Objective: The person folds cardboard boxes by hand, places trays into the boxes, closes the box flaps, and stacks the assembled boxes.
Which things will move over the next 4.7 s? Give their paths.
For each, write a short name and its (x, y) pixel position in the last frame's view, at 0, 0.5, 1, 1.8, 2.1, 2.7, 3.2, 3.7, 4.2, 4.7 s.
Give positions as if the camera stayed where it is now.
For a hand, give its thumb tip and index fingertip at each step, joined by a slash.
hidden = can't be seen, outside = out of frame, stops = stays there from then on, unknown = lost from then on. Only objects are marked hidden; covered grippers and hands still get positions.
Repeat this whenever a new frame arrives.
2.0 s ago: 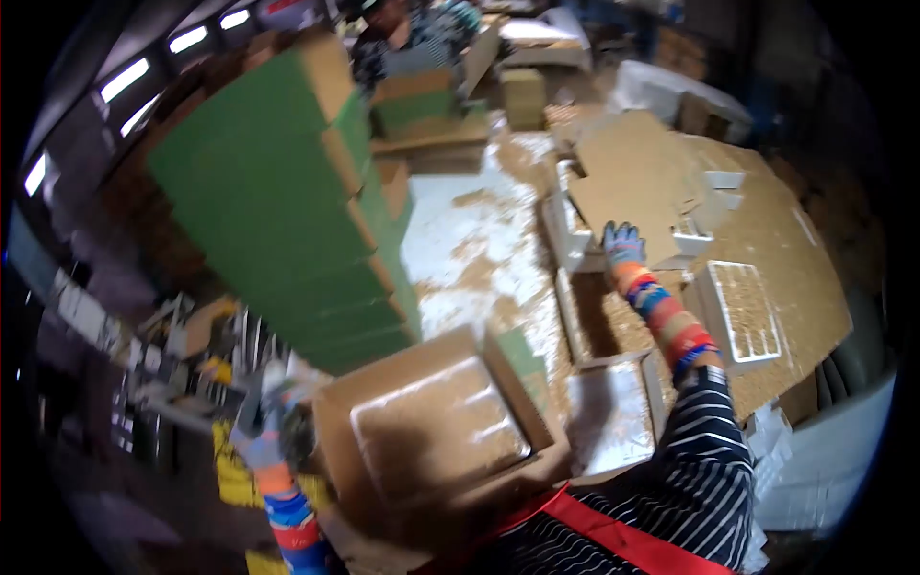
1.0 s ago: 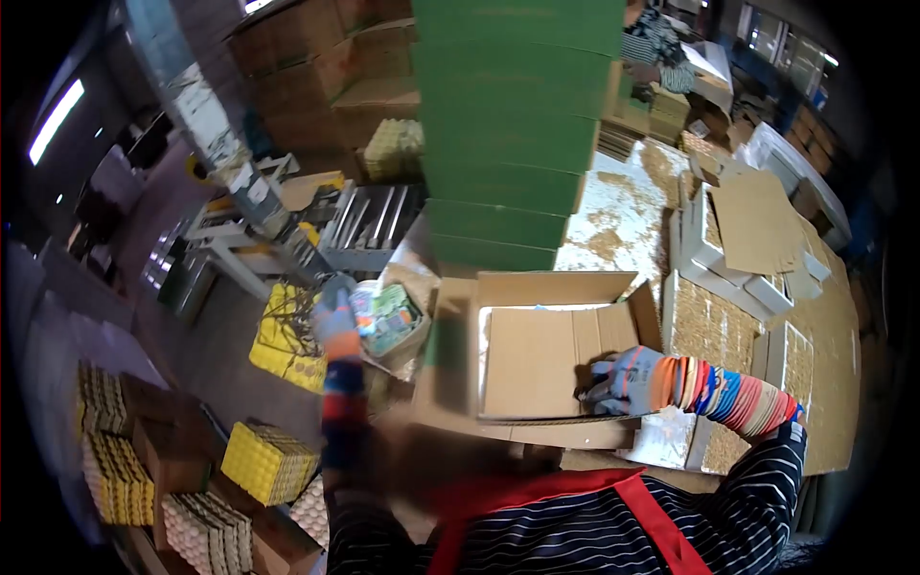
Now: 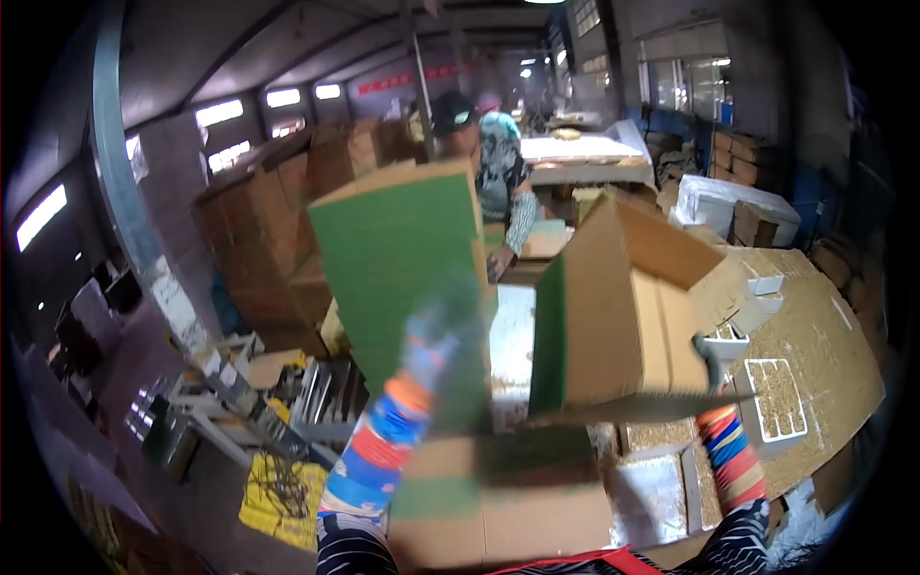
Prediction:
green and brown cardboard box: (621, 316) (395, 160) (379, 158) (379, 158) (379, 158) (393, 155) (418, 134) (422, 138) (398, 161) (398, 161)
stack of green boxes: (402, 287) (402, 287) (402, 287) (402, 287) (402, 287) (410, 305) (421, 284) (423, 277) (424, 296) (424, 296)
green and brown cardboard box: (496, 503) (496, 503) (496, 503) (496, 503) (496, 503) (496, 503) (496, 503) (496, 503) (496, 503) (518, 504)
left hand: (464, 321)/(465, 286) (327, 270)/(322, 256) (310, 305)/(316, 285) (345, 375)/(341, 360) (343, 372)/(354, 357) (385, 426)/(414, 408) (420, 382)/(420, 394) (424, 387)/(424, 387) (440, 437)/(409, 392) (476, 572)/(484, 539)
right hand: (702, 337)/(678, 327) (481, 154)/(455, 163) (500, 182)/(469, 192) (451, 321)/(463, 298) (465, 347)/(457, 322) (465, 155)/(470, 128) (476, 159)/(459, 136) (474, 150)/(469, 142) (464, 236)/(486, 189) (510, 554)/(500, 530)

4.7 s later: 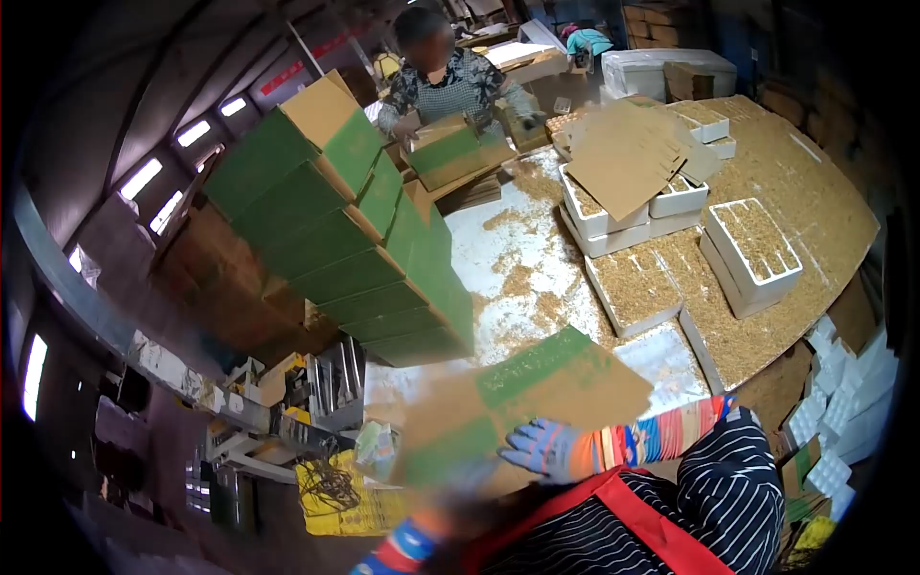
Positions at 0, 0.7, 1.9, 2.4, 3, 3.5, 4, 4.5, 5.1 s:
green and brown cardboard box: (517, 417) (486, 405) (486, 434) (478, 391) (477, 405) (494, 391) (500, 400) (499, 382) (499, 382)
white foam tray of husks: (752, 244) (752, 244) (752, 244) (752, 244) (754, 245) (632, 240) (449, 402) (486, 393) (515, 406)
left hand: (500, 497)/(495, 461) (425, 482)/(430, 452) (422, 434)/(353, 406) (429, 462)/(431, 451) (402, 422)/(395, 401) (424, 403)/(396, 373) (407, 403)/(406, 385) (373, 428)/(363, 422) (367, 403)/(361, 390)
right hand: (532, 469)/(512, 448) (521, 413)/(512, 398) (476, 381)/(475, 349) (551, 404)/(544, 341) (714, 240)/(712, 219) (657, 302)/(636, 235) (473, 431)/(426, 400) (525, 408)/(510, 388) (640, 329)/(643, 318)

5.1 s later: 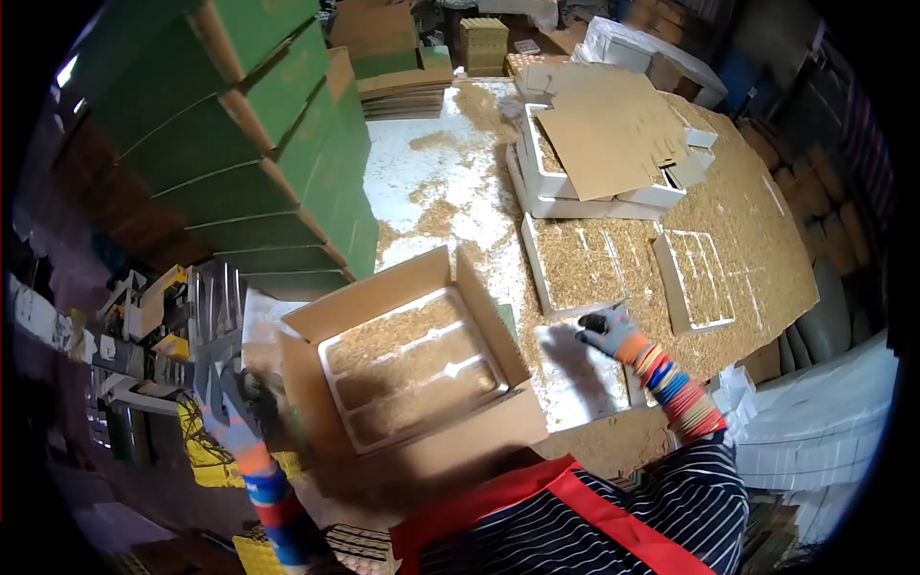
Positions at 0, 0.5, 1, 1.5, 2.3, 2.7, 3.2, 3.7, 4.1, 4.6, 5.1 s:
green and brown cardboard box: (405, 359) (406, 376) (414, 412) (410, 370) stops
small colorful card: hidden (460, 361) (460, 361) (460, 361) (460, 361) (460, 361) (460, 361) (460, 361) (460, 361) (432, 359) (404, 357)
brown cardboard sheet: (611, 132) (606, 133) (369, 358) (417, 299) (234, 287) (233, 309) (228, 309) (227, 298) (212, 294) (223, 298) (240, 303)
left hand: (240, 379)/(233, 360) (326, 420)/(318, 398) (304, 425)/(288, 391) (362, 397)/(366, 341) (297, 412)/(265, 390) (278, 425)/(253, 410) (286, 428)/(266, 405) (286, 421)/(268, 397) (292, 424)/(275, 398) (299, 416)/(293, 389) (298, 416)/(275, 387)
right hand: (581, 324)/(584, 310) (574, 179)/(579, 155) (458, 392)/(426, 383) (507, 355)/(496, 314) (623, 291)/(633, 258) (438, 228)/(442, 198) (502, 282)/(492, 267) (521, 343)/(516, 307) (532, 339)/(532, 332) (483, 390)/(454, 373) (450, 365)/(440, 349)

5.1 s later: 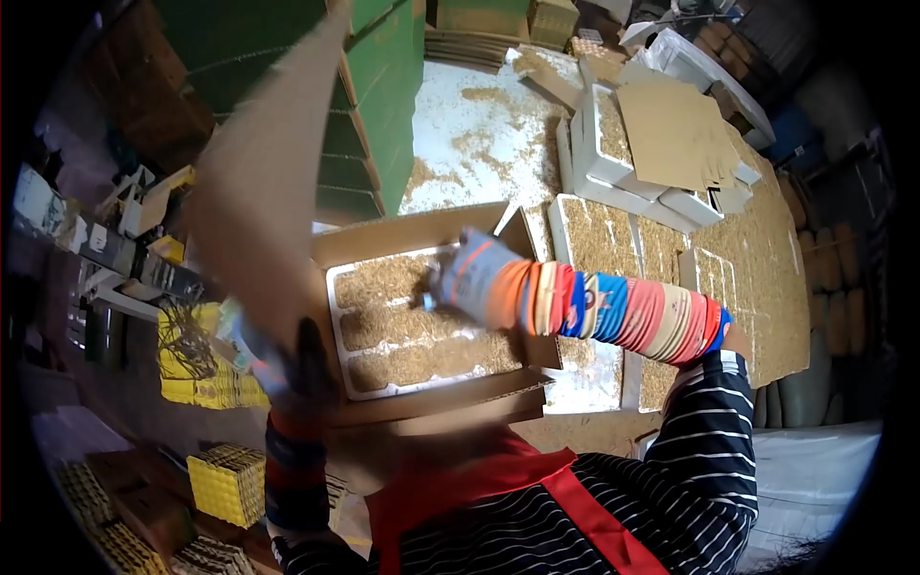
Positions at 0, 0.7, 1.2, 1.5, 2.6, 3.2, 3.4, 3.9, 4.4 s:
stack of green boxes: (367, 115) (367, 115) (367, 115) (367, 115) (309, 6) (326, 47) (327, 26) (254, 24) (269, 33)
green and brown cardboard box: (431, 316) (431, 316) (449, 315) (604, 129) hidden hidden hidden hidden hidden
brown cardboard sheet: (266, 194) (436, 332) (436, 306) (596, 120) hidden hidden hidden hidden hidden
left hand: (299, 342)/(279, 303) (366, 380)/(377, 323) (373, 353)/(377, 321) (344, 119)/(354, 73) unknown
right hand: (476, 319)/(468, 299) (573, 279)/(570, 242) (506, 310)/(502, 269) (639, 190)/(602, 162) unknown

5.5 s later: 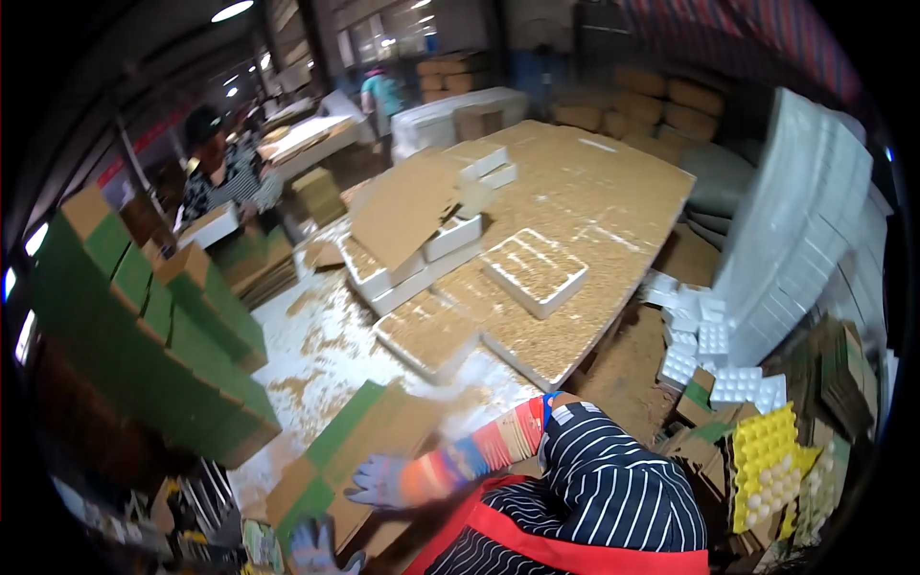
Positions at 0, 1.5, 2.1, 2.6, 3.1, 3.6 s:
green and brown cardboard box: (359, 460) (333, 502) (338, 482) (331, 489) (336, 476) (336, 509)
white foam tray of husks: (427, 335) (427, 335) (427, 335) (440, 371) (430, 323) (300, 440)
left hand: (344, 549)/(322, 518) (267, 527)/(234, 524) (277, 504)/(256, 484) (276, 501)/(261, 477) (281, 508)/(257, 477) (262, 485)/(261, 470)
right hand: (373, 502)/(351, 489) (352, 502)/(315, 472) (404, 385)/(392, 370) (435, 351)/(443, 320) (428, 302)/(426, 284) (279, 402)/(270, 398)

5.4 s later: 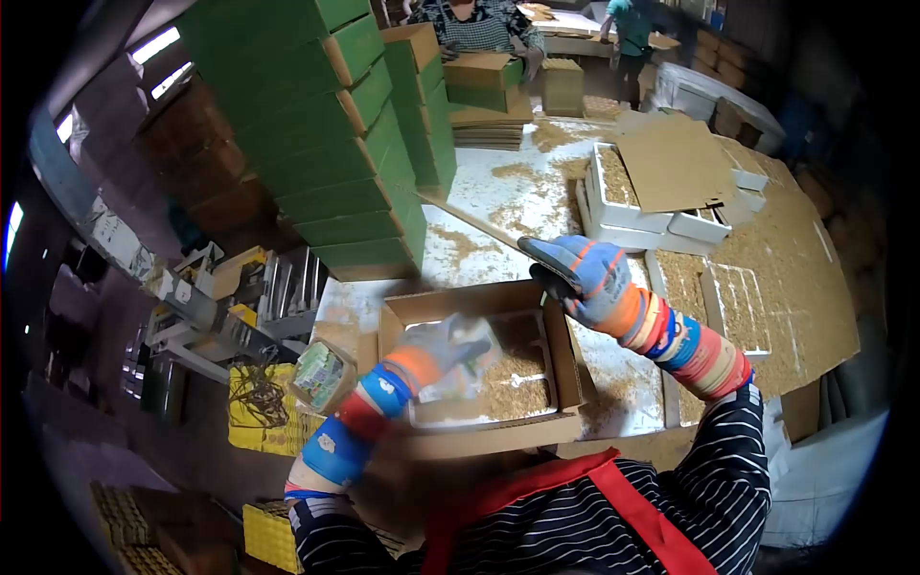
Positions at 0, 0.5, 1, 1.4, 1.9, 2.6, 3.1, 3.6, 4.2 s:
green and brown cardboard box: (482, 367) (482, 367) (480, 366) (527, 256) (474, 242) (476, 235) stops
brown cardboard sheet: (482, 226) (465, 372) (472, 370) (526, 254) (467, 238) stops
green and brown cardboard box: (574, 341) (574, 341) (574, 341) (574, 341) (490, 378) (400, 413) (459, 382) (488, 408) (481, 385)
left hand: (465, 338)/(453, 317) (301, 347)/(291, 348) (426, 382)/(426, 362) (445, 324)/(436, 295) (457, 449)/(463, 426) (380, 324)/(380, 317) (432, 387)/(433, 362) (408, 375)/(373, 331) (355, 366)/(358, 346)
right hand: (560, 287)/(534, 242) (537, 396)/(517, 386) (551, 358)/(541, 336) (584, 254)/(567, 256) (539, 235)/(532, 230) (479, 344)/(467, 303) (526, 430)/(486, 393) (517, 392)/(515, 334) (555, 410)/(548, 362)

